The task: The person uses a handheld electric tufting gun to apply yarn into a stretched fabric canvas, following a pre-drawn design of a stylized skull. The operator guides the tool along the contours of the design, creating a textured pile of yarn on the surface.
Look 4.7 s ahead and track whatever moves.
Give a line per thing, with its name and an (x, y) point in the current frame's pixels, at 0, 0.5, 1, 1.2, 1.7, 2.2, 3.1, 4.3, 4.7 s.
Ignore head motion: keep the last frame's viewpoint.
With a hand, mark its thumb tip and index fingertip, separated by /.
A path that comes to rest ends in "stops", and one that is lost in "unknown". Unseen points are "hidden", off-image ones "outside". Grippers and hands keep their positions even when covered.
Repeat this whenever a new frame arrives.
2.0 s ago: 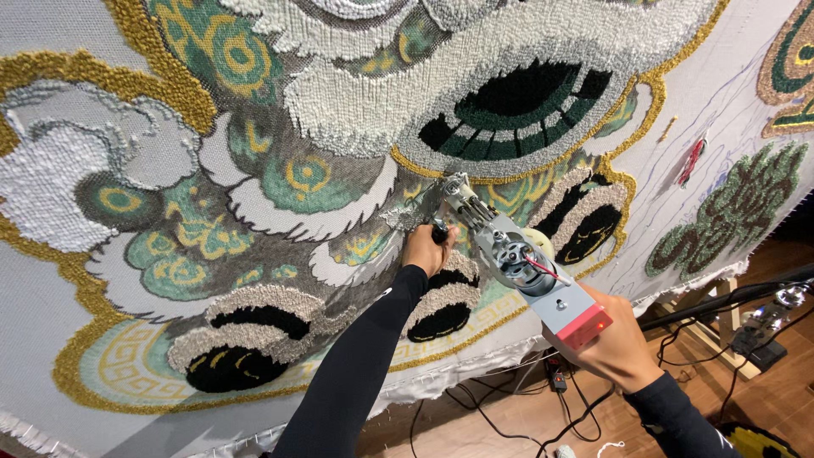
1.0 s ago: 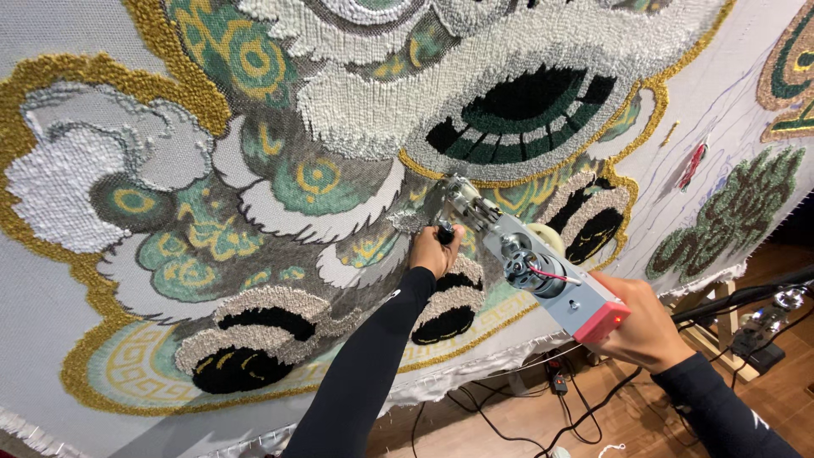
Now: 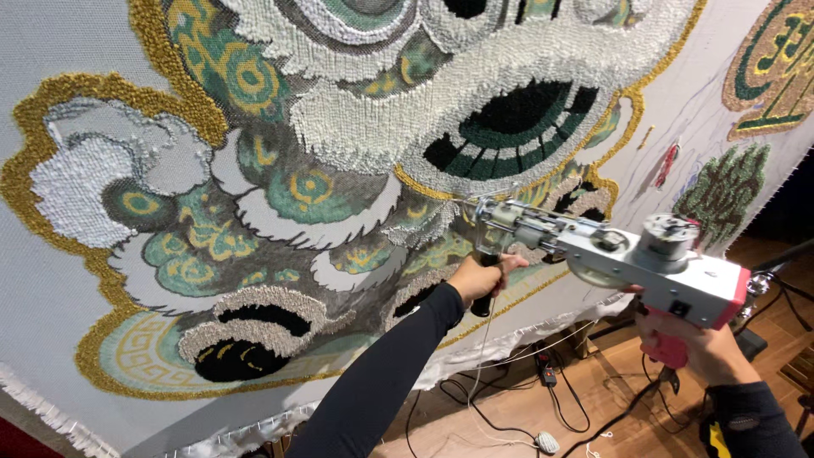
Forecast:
silver and pink tufting gun: (623, 261) (634, 277) (604, 279) (600, 277) (592, 274) (583, 271) (552, 261) (520, 266) (515, 266)
light gray yarn strand: (488, 324) (523, 332) (484, 336) (488, 338) (479, 333) (481, 328) (467, 327) (502, 359) (508, 362)
left hand: (517, 260)/(525, 266) (528, 267)/(530, 262) (513, 268)/(512, 268) (507, 273)/(510, 276) (493, 281)/(491, 285) (493, 269)/(495, 273) (477, 251)/(474, 257) (468, 240)/(470, 237) (467, 239)/(468, 236)
right hand: (653, 321)/(638, 291) (667, 342)/(622, 313) (633, 346)/(611, 332) (627, 344)/(610, 342) (619, 335)/(590, 318) (605, 326)/(574, 312) (558, 320)/(548, 298) (532, 324)/(540, 314) (533, 327)/(546, 317)

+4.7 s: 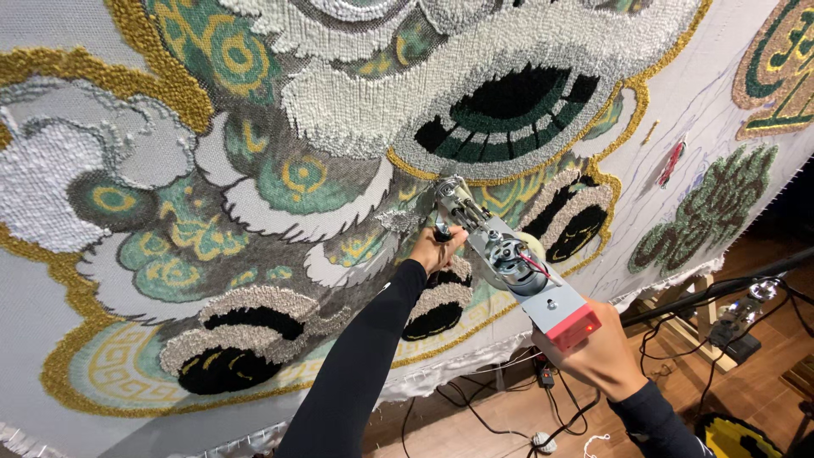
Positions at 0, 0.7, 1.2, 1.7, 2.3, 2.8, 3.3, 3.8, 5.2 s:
silver and pink tufting gun: (516, 263) (610, 267) (650, 292) (649, 303) (613, 322) (601, 325) (571, 316) (566, 315) (545, 300)
light gray yarn strand: (509, 364) (492, 353) (514, 339) (532, 334) (514, 347) (504, 356) (470, 366) (465, 369) (452, 352)
left hand: (465, 234)/(466, 230) (514, 257)/(520, 258) (547, 269)/(542, 263) (445, 215)/(448, 186) (435, 174)/(450, 178) (487, 297)/(478, 258) (486, 298)/(481, 304) (477, 303)/(472, 313) (465, 290)/(461, 296)
right hand: (537, 330)/(552, 318) (647, 330)/(630, 307) (692, 377)/(638, 337) (678, 389)/(640, 353) (630, 402)/(603, 368) (630, 412)/(598, 367) (606, 393)/(559, 365) (595, 385)/(575, 368) (563, 361)/(544, 352)

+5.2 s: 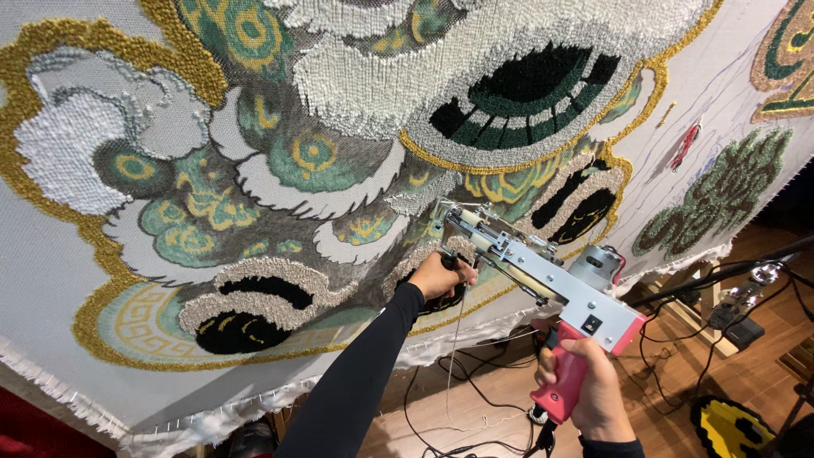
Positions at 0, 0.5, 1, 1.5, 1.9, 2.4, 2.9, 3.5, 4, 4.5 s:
silver and pink tufting gun: (553, 282) (523, 265) (515, 264) (515, 260) (519, 257) (522, 253) (528, 249) (535, 246) (548, 243) (620, 269)
light gray yarn strand: (458, 331) (447, 320) (445, 316) (460, 316) (463, 319) (472, 322) (458, 315) (480, 314) (481, 317) (477, 341)
left hand: (473, 271)/(468, 276) (453, 250)/(440, 259) (444, 237)/(427, 250) (446, 233)/(429, 247) (445, 228)/(429, 240) (447, 222)/(434, 237) (449, 219)/(438, 229) (456, 219)/(441, 233) (477, 232)/(471, 222) (514, 241)/(518, 246)
right hand: (569, 342)/(550, 333) (521, 322)/(508, 308) (512, 324)/(506, 317) (511, 322)/(507, 316) (515, 319)/(508, 310) (519, 314)/(510, 303) (525, 310)/(519, 302) (534, 309)/(524, 302) (559, 309)/(539, 289) (655, 340)/(621, 320)

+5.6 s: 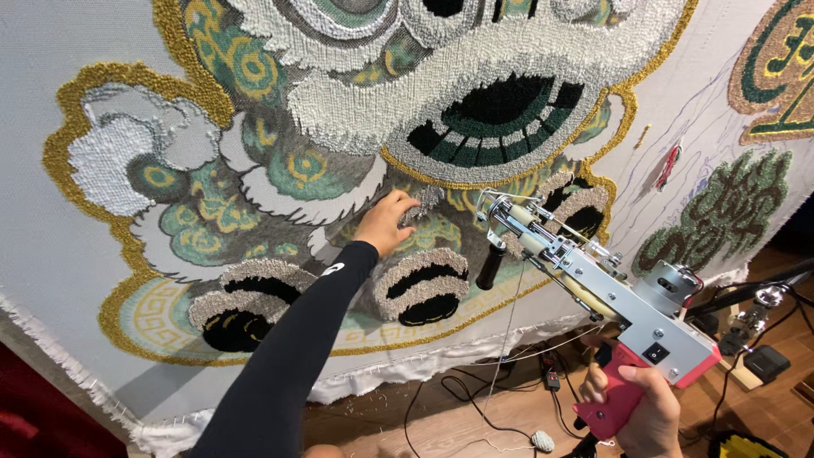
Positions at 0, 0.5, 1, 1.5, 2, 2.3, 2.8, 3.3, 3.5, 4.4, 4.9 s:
silver and pink tufting gun: (604, 290) (597, 308) (601, 313) (607, 315) (610, 294) (615, 259) (648, 202) (792, 121) (812, 109) outside outside
light gray yarn strand: (509, 331) (493, 340) (501, 340) (499, 340) (485, 343) (497, 318) (535, 286) (607, 233) (606, 225) (636, 209) (633, 233)
left hand: (413, 231)/(416, 206) (418, 215)/(414, 214) (381, 194)/(387, 183) (383, 230)/(392, 213) (511, 287)/(509, 278) (519, 254)/(520, 247) (545, 221)/(545, 238) (623, 153)/(610, 178) (630, 133)/(623, 146) (654, 110)/(651, 122) (725, 6)/(720, 25)
right hand: (630, 371)/(589, 339) (619, 383)/(586, 355) (621, 390)/(589, 356) (639, 391)/(602, 357) (657, 363)/(608, 343) (667, 303)/(623, 309) (718, 223)/(683, 250) outside/(799, 195) outside outside (664, 210)/(631, 192)

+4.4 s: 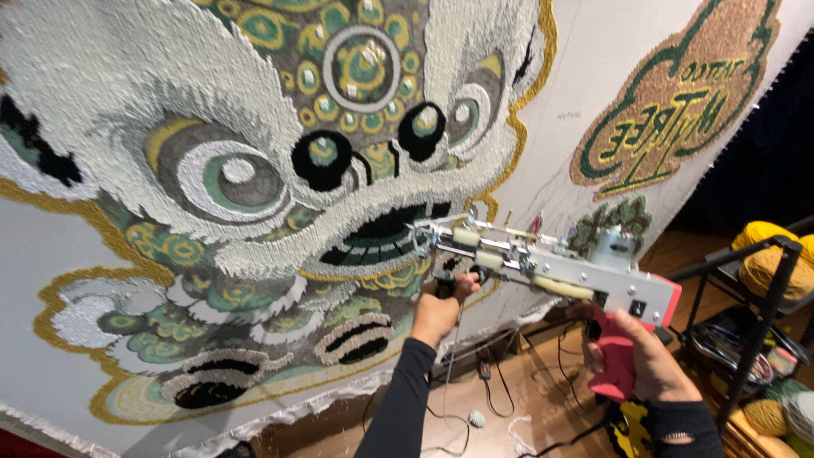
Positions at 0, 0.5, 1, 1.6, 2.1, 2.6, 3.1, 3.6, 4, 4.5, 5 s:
silver and pink tufting gun: (570, 274) (605, 223) (463, 214) (471, 235) (470, 267) (495, 267) (533, 280) (542, 319) (550, 335) (569, 317) (579, 321)
light gray yarn strand: (453, 350) (469, 345) (608, 341) (604, 356) (687, 234) (464, 330) (463, 345) (461, 374) (466, 376) (472, 377) (482, 394)
left hand: (468, 280)/(474, 278) (485, 244)/(493, 241) (393, 253)/(398, 248) (400, 262)/(407, 261) (390, 279)/(398, 278) (419, 274)/(420, 280) (456, 287)/(459, 291) (475, 321)/(480, 320) (484, 329)/(487, 326) (498, 315)/(502, 312) (502, 322)/(508, 318)
right hand: (619, 309)/(583, 315) (482, 335)/(475, 309) (692, 335)/(705, 330) (775, 230)/(784, 221) (739, 176)/(741, 164) (632, 218)/(626, 211) (577, 332)/(557, 325) (564, 351)/(553, 345) (567, 368)/(560, 358) (588, 354)/(576, 349) (600, 360)/(587, 357)

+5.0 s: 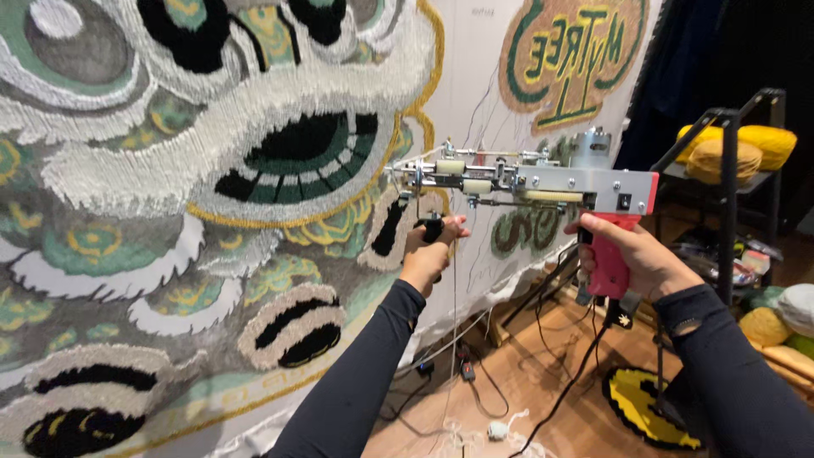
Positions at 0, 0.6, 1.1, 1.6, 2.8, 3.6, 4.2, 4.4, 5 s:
silver and pink tufting gun: (547, 183) (540, 202) (517, 210) (506, 194) (507, 208) (524, 195) (521, 197) (519, 200) (502, 210)
light gray yarn strand: (454, 324) (434, 333) (429, 332) (426, 293) (439, 268) (444, 302) (431, 310) (431, 303) (429, 291)
left hand: (455, 220)/(463, 219) (447, 236)/(454, 236) (434, 241)/(440, 240) (431, 221)/(436, 221) (440, 220)/(445, 222) (448, 226)/(452, 228) (446, 227)/(445, 227) (443, 231)/(441, 226) (433, 233)/(427, 232)
right hand: (586, 221)/(570, 232) (574, 238)/(562, 243) (552, 245)/(538, 250) (573, 213)/(543, 211) (584, 204)/(555, 207) (569, 210)/(553, 222) (567, 214)/(558, 220) (558, 219)/(551, 227) (531, 229)/(530, 240)

